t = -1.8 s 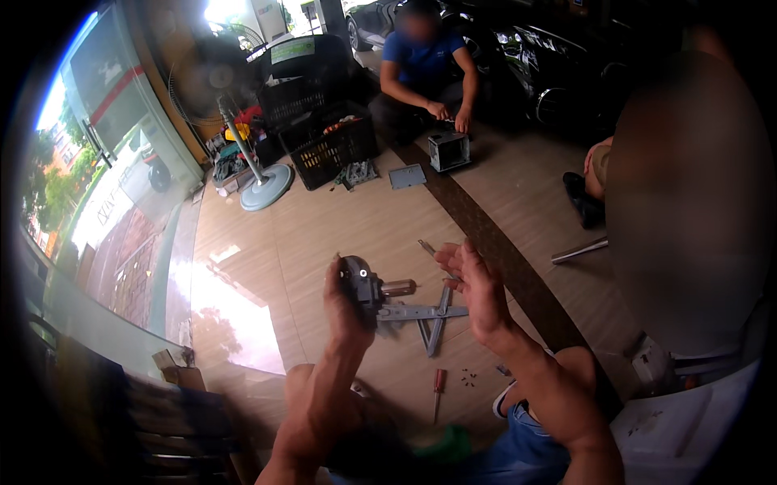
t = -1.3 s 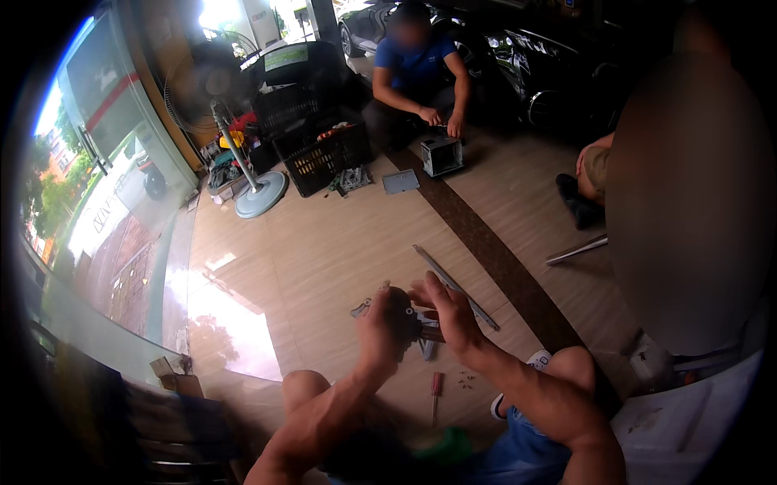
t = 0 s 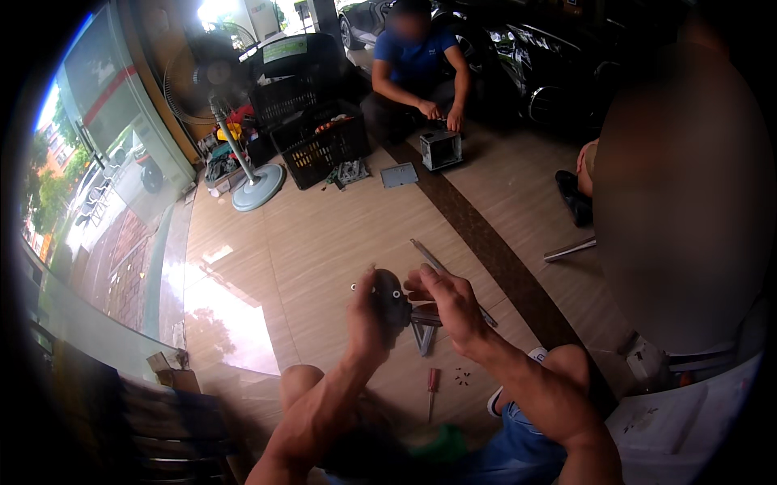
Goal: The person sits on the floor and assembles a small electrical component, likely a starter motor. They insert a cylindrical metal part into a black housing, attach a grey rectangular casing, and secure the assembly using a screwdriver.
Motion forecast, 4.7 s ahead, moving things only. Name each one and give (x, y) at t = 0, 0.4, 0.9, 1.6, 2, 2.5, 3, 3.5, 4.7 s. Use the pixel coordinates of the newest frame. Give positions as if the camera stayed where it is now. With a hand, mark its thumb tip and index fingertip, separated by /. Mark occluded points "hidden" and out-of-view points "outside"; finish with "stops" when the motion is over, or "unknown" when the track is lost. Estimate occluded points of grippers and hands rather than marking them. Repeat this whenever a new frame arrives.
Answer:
black gear motor housing with exposed metal armature: (396, 306) (376, 300) (380, 302) (384, 306) (393, 318) (401, 309) (405, 303) (400, 300) (401, 299)
left hand: (370, 267)/(390, 281) (346, 261)/(366, 272) (352, 262)/(371, 273) (356, 264)/(380, 278) (360, 271)/(387, 289) (373, 269)/(394, 283) stops
right hand: (432, 262)/(411, 277) (395, 312)/(397, 302) (397, 314)/(401, 301) (403, 319)/(407, 307) (415, 336)/(417, 322) (417, 322)/(421, 312) (418, 317)/(424, 308) (415, 314)/(422, 306) (419, 311)/(422, 305)

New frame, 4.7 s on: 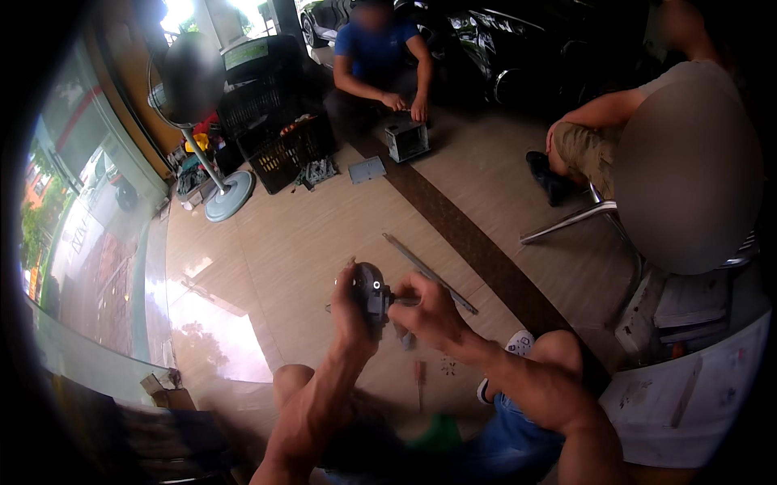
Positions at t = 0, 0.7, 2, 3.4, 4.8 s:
black gear motor housing with exposed metal armature: (375, 298) (381, 295) (385, 299) (363, 293) (355, 295)
left hand: (348, 266)/(371, 280) (353, 261)/(376, 274) (358, 264)/(380, 275) (330, 253)/(352, 264) (323, 255)/(346, 267)
right hand: (394, 309)/(397, 303) (397, 306)/(404, 298) (399, 308)/(405, 302) (397, 307)/(398, 287) (389, 297)/(401, 303)

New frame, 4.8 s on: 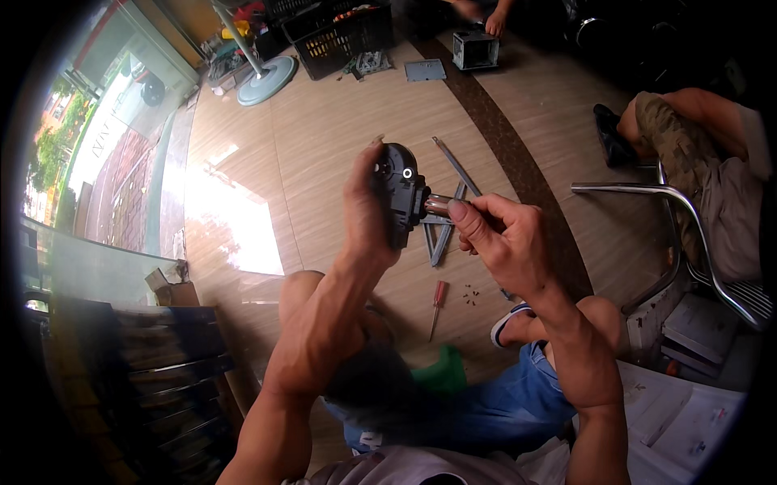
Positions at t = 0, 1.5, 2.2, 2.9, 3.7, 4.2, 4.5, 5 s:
black gear motor housing with exposed metal armature: (409, 196) (402, 199) (403, 200) (408, 203) (404, 203) (403, 201) (405, 203) (388, 194)
left hand: (376, 140)/(401, 160) (365, 146)/(394, 164) (369, 145)/(395, 162) (374, 147)/(400, 165) (368, 146)/(393, 165) (367, 145)/(396, 164) (370, 146)/(395, 165) (350, 139)/(380, 156)
right hand: (455, 207)/(461, 217) (439, 217)/(449, 219) (445, 211)/(451, 202) (446, 222)/(453, 208) (447, 227)/(448, 198) (442, 224)/(448, 202) (445, 208)/(450, 228) (477, 204)/(473, 197)

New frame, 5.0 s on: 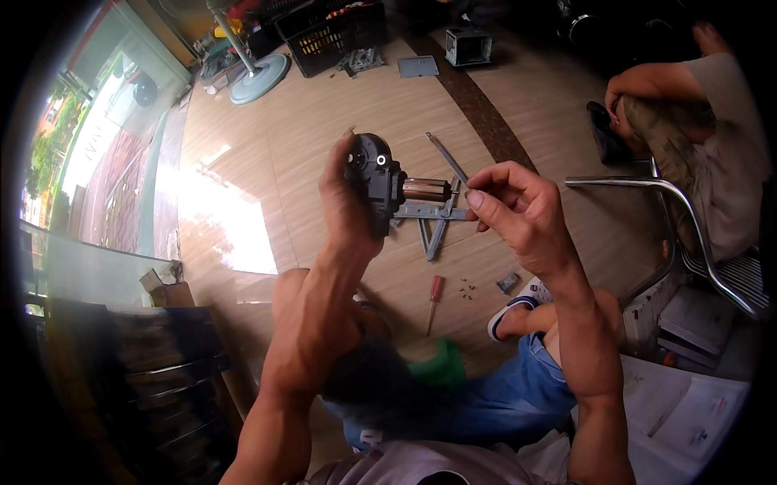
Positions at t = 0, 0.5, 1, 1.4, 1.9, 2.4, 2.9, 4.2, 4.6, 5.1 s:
black gear motor housing with exposed metal armature: (386, 186) (394, 185) (394, 185) (394, 185) (395, 185) (396, 185) (400, 188) (408, 193) (413, 186) (429, 180)
left hand: (348, 131)/(377, 147) (356, 133)/(385, 150) (357, 133)/(388, 150) (355, 132)/(387, 151) (358, 131)/(386, 150) (360, 132)/(390, 150) (360, 133)/(390, 151) (370, 136)/(400, 154) (347, 128)/(414, 149) (366, 119)/(418, 141)
right hand: (476, 194)/(471, 188) (467, 203)/(465, 190) (469, 196)/(472, 189) (469, 194)/(473, 191) (457, 208)/(465, 165) (454, 205)/(468, 161) (453, 200)/(463, 170) (439, 207)/(437, 201) (445, 209)/(436, 202) (462, 203)/(455, 186)

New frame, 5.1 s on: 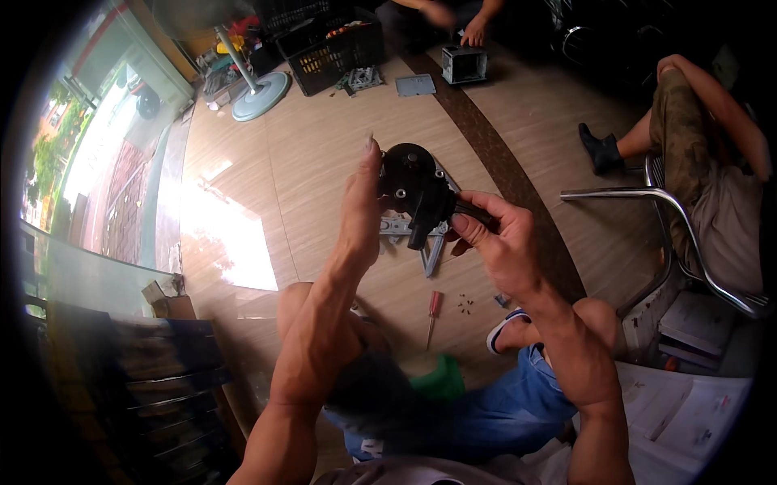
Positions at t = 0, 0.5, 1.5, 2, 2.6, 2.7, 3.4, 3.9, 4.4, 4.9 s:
black gear motor housing with exposed metal armature: (424, 198) (435, 193) (450, 185) (461, 172) (471, 160) (467, 160) (453, 180) (437, 180) (442, 181) (448, 187)
left hand: (363, 141)/(413, 160) (381, 144)/(412, 165) (377, 146)/(406, 158) (388, 145)/(423, 154) (412, 153)/(438, 153) (410, 154)/(441, 154) (404, 150)/(443, 168) (391, 147)/(429, 162) (399, 150)/(448, 169) (421, 160)/(464, 181)
right hand: (455, 219)/(449, 203) (466, 214)/(463, 197) (488, 199)/(474, 187) (506, 185)/(490, 176) (518, 177)/(500, 169) (514, 177)/(499, 167) (475, 196)/(474, 175) (463, 213)/(469, 174) (464, 213)/(476, 179) (465, 216)/(480, 183)

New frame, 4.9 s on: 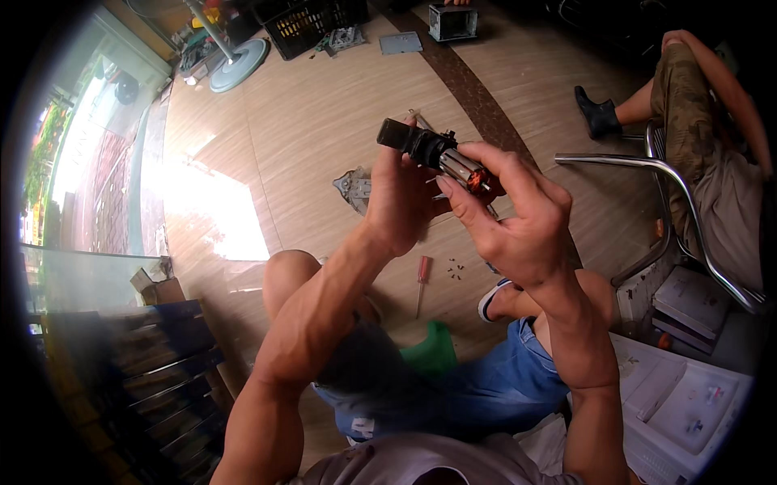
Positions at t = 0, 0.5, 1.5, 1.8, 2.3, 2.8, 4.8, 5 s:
black gear motor housing with exposed metal armature: (430, 149) (438, 144) (418, 148) (416, 156) (416, 157) (412, 154) (421, 157) (422, 158)
left hand: (398, 120)/(449, 142) (369, 114)/(455, 135) (364, 120)/(445, 149) (365, 117)/(455, 152) (365, 116)/(451, 154) (363, 116)/(447, 153) (370, 115)/(445, 158) (371, 113)/(446, 158)
right hand: (449, 184)/(466, 145) (457, 172)/(477, 136) (446, 178)/(451, 132) (436, 192)/(429, 141) (437, 189)/(434, 138) (440, 191)/(439, 140) unknown

